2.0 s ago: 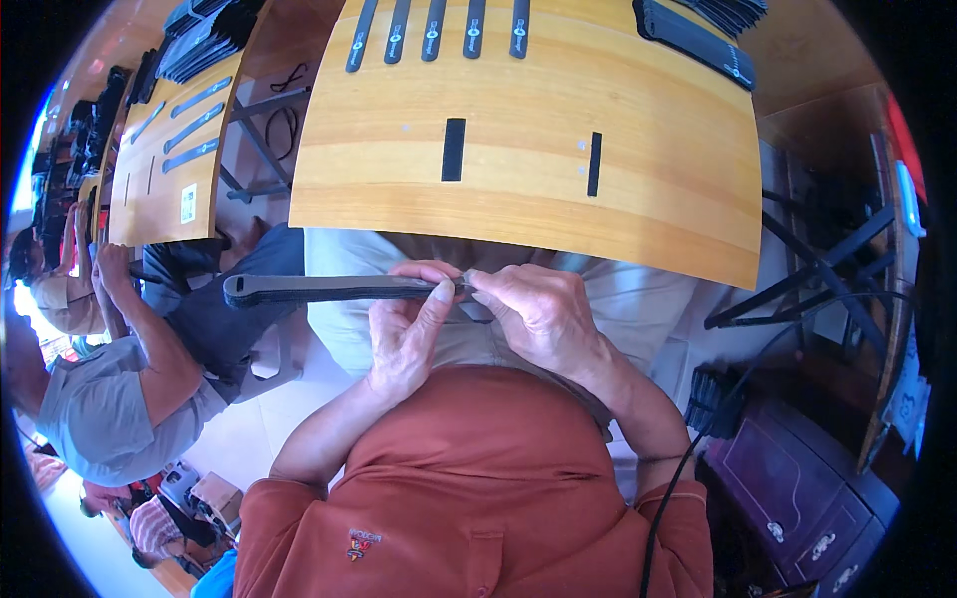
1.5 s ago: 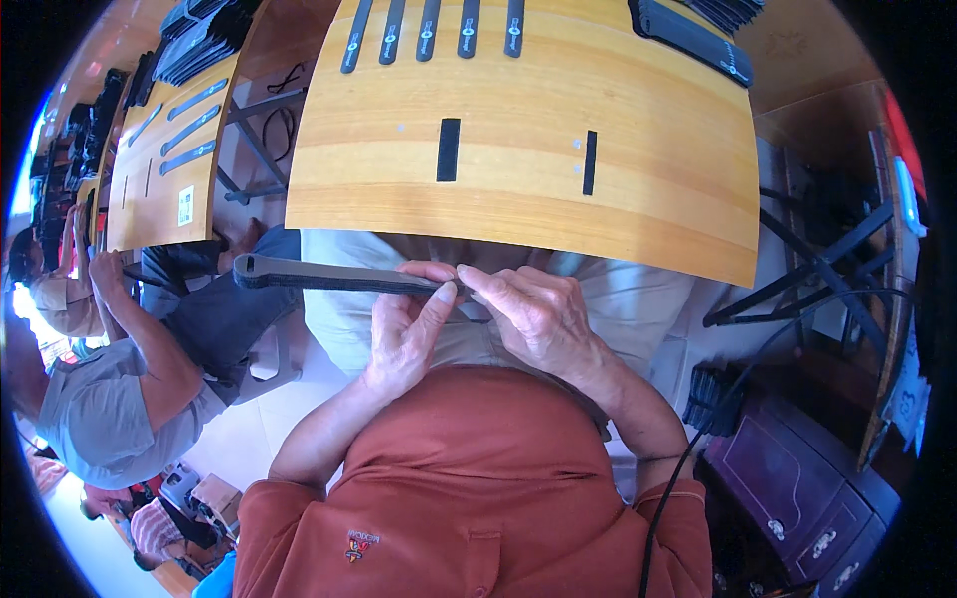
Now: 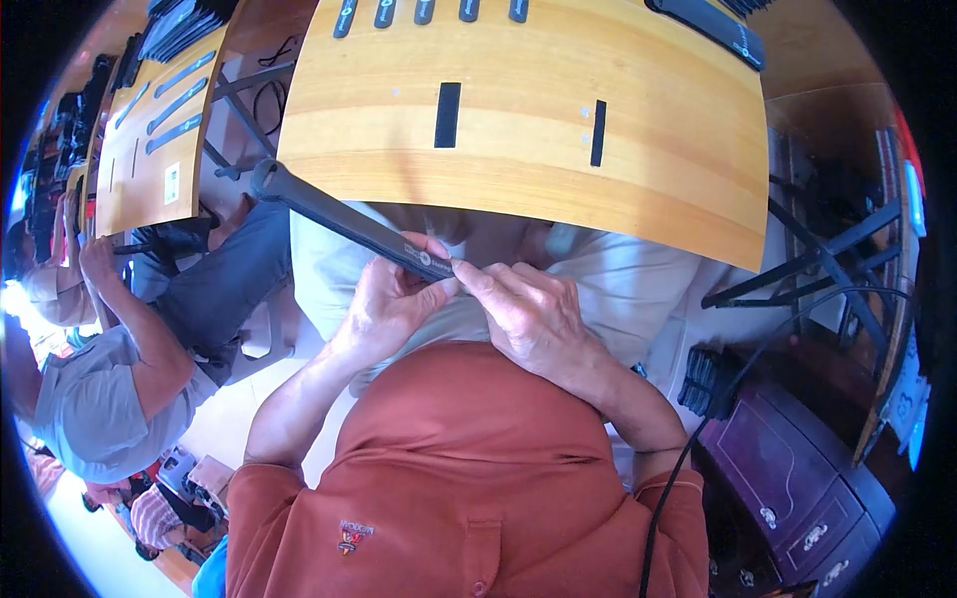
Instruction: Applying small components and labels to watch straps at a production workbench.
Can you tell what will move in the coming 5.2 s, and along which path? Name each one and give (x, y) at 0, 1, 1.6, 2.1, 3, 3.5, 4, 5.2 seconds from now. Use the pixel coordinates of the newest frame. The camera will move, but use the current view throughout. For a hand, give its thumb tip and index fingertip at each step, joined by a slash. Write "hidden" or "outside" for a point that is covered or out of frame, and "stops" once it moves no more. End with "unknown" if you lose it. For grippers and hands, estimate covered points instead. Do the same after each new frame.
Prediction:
stack of black straps: (356, 226) (363, 231) (377, 223) (435, 241) (472, 234) (421, 262) (407, 241) (399, 231)
black strap with logo: hidden hidden hidden (477, 302) (691, 115) (751, 62) (587, 0) outside
left hand: (454, 283)/(443, 253) (453, 316)/(448, 285) (450, 318)/(447, 278) (477, 351)/(486, 328) (437, 325)/(461, 311) (390, 353)/(399, 348) (399, 330)/(409, 328) (416, 310)/(446, 294)
right hand: (491, 293)/(462, 263) (488, 311)/(468, 295) (468, 312)/(460, 294) (488, 278)/(495, 267) (444, 354)/(450, 334) (844, 73)/(838, 69) (612, 34)/(620, 22) (558, 38)/(571, 25)

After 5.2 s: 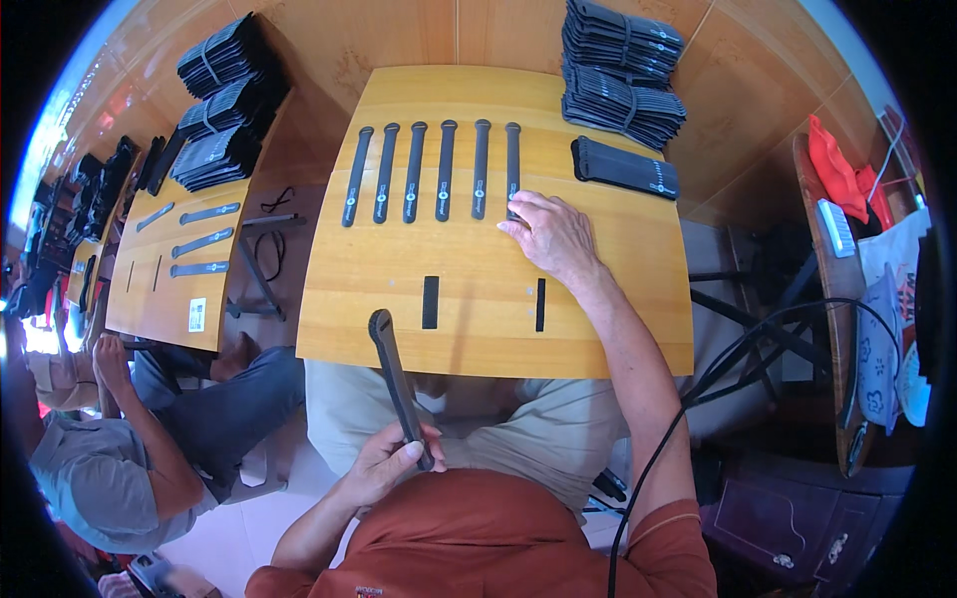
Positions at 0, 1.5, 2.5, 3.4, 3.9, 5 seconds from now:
stack of black straps: (399, 389) (347, 401) (344, 435) (365, 434) (363, 439) (362, 415)
left hand: (415, 446)/(436, 435) (424, 428)/(416, 406) (432, 428)/(419, 414) (442, 420)/(431, 413) (438, 413)/(431, 401) (431, 430)/(424, 414)
right hand: (508, 224)/(518, 210) (458, 434)/(455, 416) (463, 430)/(453, 411) (453, 428)/(456, 421) (466, 417)/(454, 400) (459, 432)/(442, 421)

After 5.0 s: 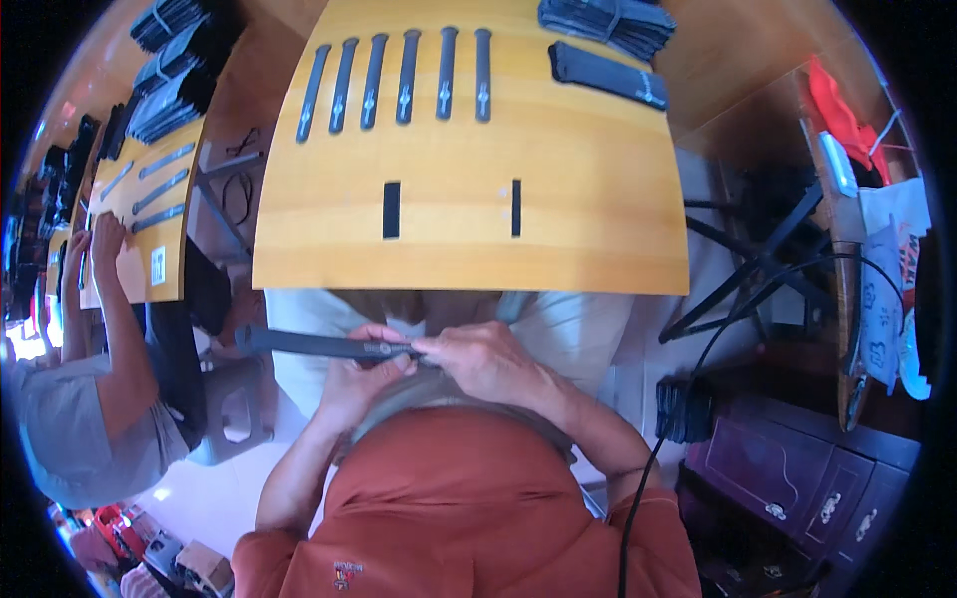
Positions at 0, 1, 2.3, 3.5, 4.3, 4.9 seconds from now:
stack of black straps: (329, 345) (347, 331) (344, 311) (441, 358) (380, 317) (382, 311)
black strap with logo: hidden hidden hidden (693, 100) (581, 49) (549, 67)
left hand: (407, 358)/(399, 339) (421, 375)/(412, 350) (420, 386)/(425, 356) (405, 423)/(413, 415) (406, 408)/(407, 397) (410, 400)/(409, 392)
right hand: (438, 358)/(419, 346) (452, 369)/(434, 360) (433, 369)/(437, 362) (764, 109)/(745, 118) (652, 67)/(660, 59) (577, 98)/(577, 88)

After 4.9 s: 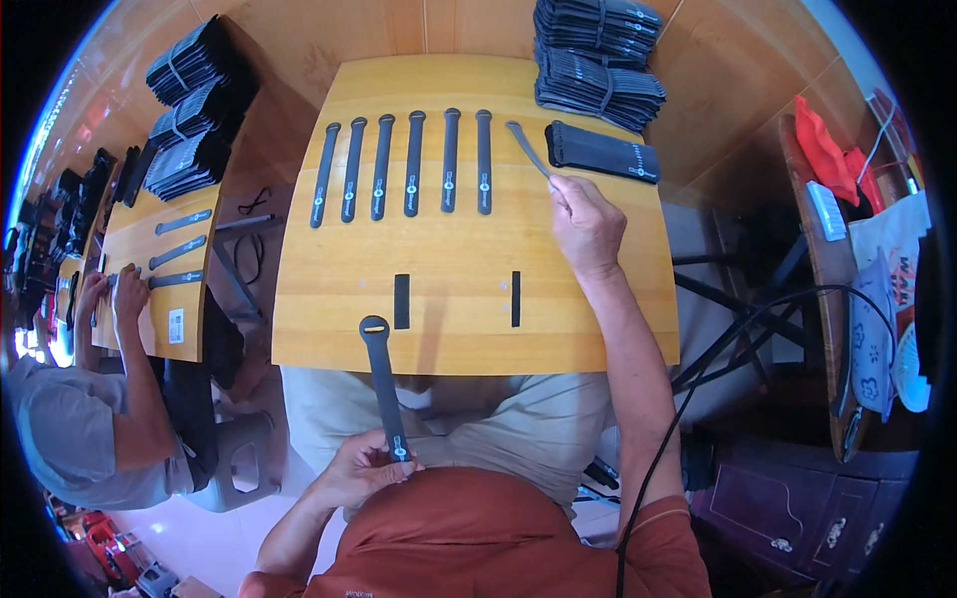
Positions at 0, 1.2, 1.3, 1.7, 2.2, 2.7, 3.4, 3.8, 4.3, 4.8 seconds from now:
stack of black straps: (386, 390) (367, 365) (365, 354) (328, 390) (330, 382) (322, 395) (317, 410) (312, 437) (356, 454) (355, 352)
small metal blade tool: hidden hidden hidden (459, 388) (430, 418) (427, 429) (426, 432) (425, 430) (432, 434) (429, 420)
left hand: (412, 468)/(411, 461) (423, 440)/(425, 420) (430, 435)/(432, 405) (436, 436)/(428, 402) (413, 429)/(410, 416) (408, 434)/(406, 416) (410, 443)/(407, 422) (412, 443)/(410, 425) (419, 441)/(419, 432) (422, 420)/(420, 404)
right hand: (559, 188)/(559, 178) (544, 253)/(547, 232) (514, 310)/(512, 290) (461, 398)/(455, 378) (443, 429)/(436, 409) (438, 443)/(433, 423) (441, 442)/(436, 424) (450, 440)/(440, 425) (456, 437)/(456, 436) (436, 426)/(432, 415)

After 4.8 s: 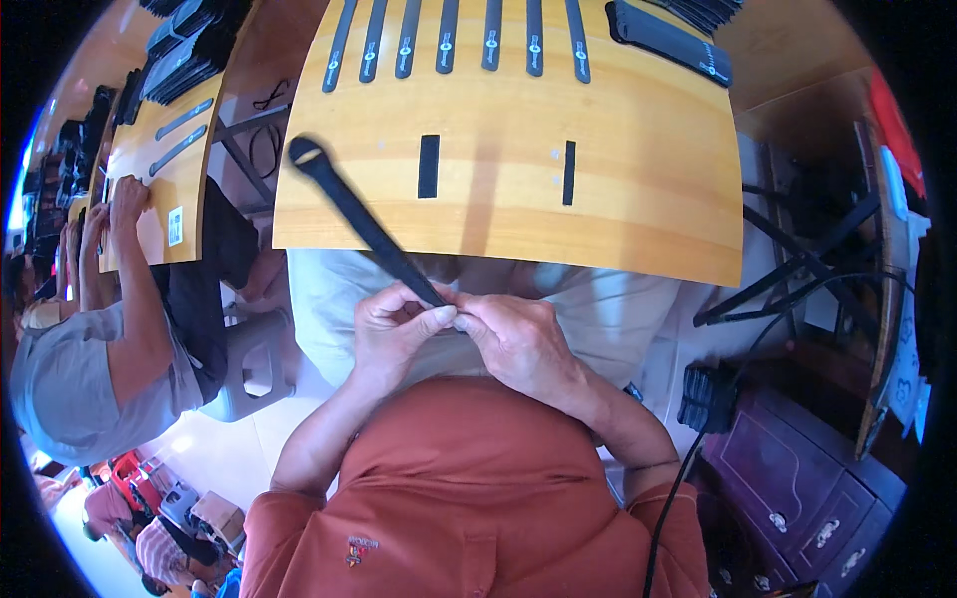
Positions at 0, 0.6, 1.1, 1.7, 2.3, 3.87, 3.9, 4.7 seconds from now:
stack of black straps: (369, 229) (346, 284) (347, 292) (399, 304) (377, 283) (361, 285) (361, 287) (342, 301)
small metal blade tool: (455, 314) (452, 294) hidden hidden hidden hidden hidden hidden
left hand: (446, 314)/(446, 294) (435, 301)/(432, 273) (450, 306)/(444, 284) (441, 361)/(457, 331) (444, 365)/(449, 345) (401, 362)/(412, 359) (402, 362)/(414, 358) (439, 344)/(447, 308)
right hand: (462, 322)/(458, 307) (481, 311)/(470, 285) (475, 314)/(461, 295) (487, 352)/(465, 348) (455, 357)/(455, 349) (693, 194)/(698, 185) (680, 203)/(683, 193) (640, 238)/(654, 208)

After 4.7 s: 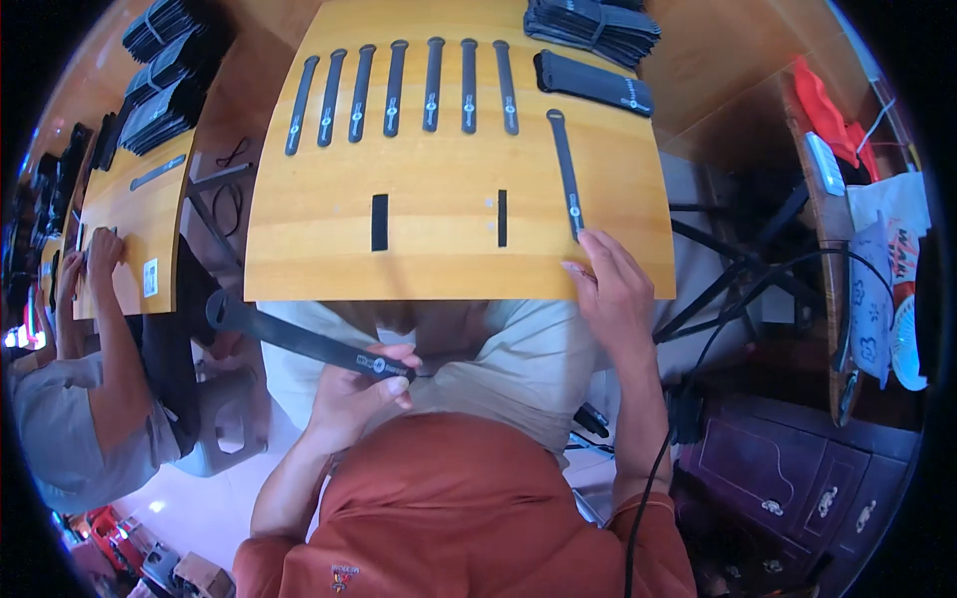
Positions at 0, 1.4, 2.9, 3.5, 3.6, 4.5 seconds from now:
stack of black straps: (311, 344) (298, 343) (297, 319) (314, 308) (315, 312) (306, 305)
small metal blade tool: hidden (417, 374) (410, 340) hidden hidden hidden
left hand: (401, 378)/(406, 347) (397, 387)/(393, 364) (402, 346)/(395, 319) (408, 346)/(399, 310) (406, 350)/(401, 316) (412, 374)/(400, 355)
right hand: (575, 265)/(584, 237) (437, 392)/(427, 372) (429, 355)/(416, 325) (435, 351)/(416, 326) (437, 353)/(418, 330) (433, 373)/(411, 354)

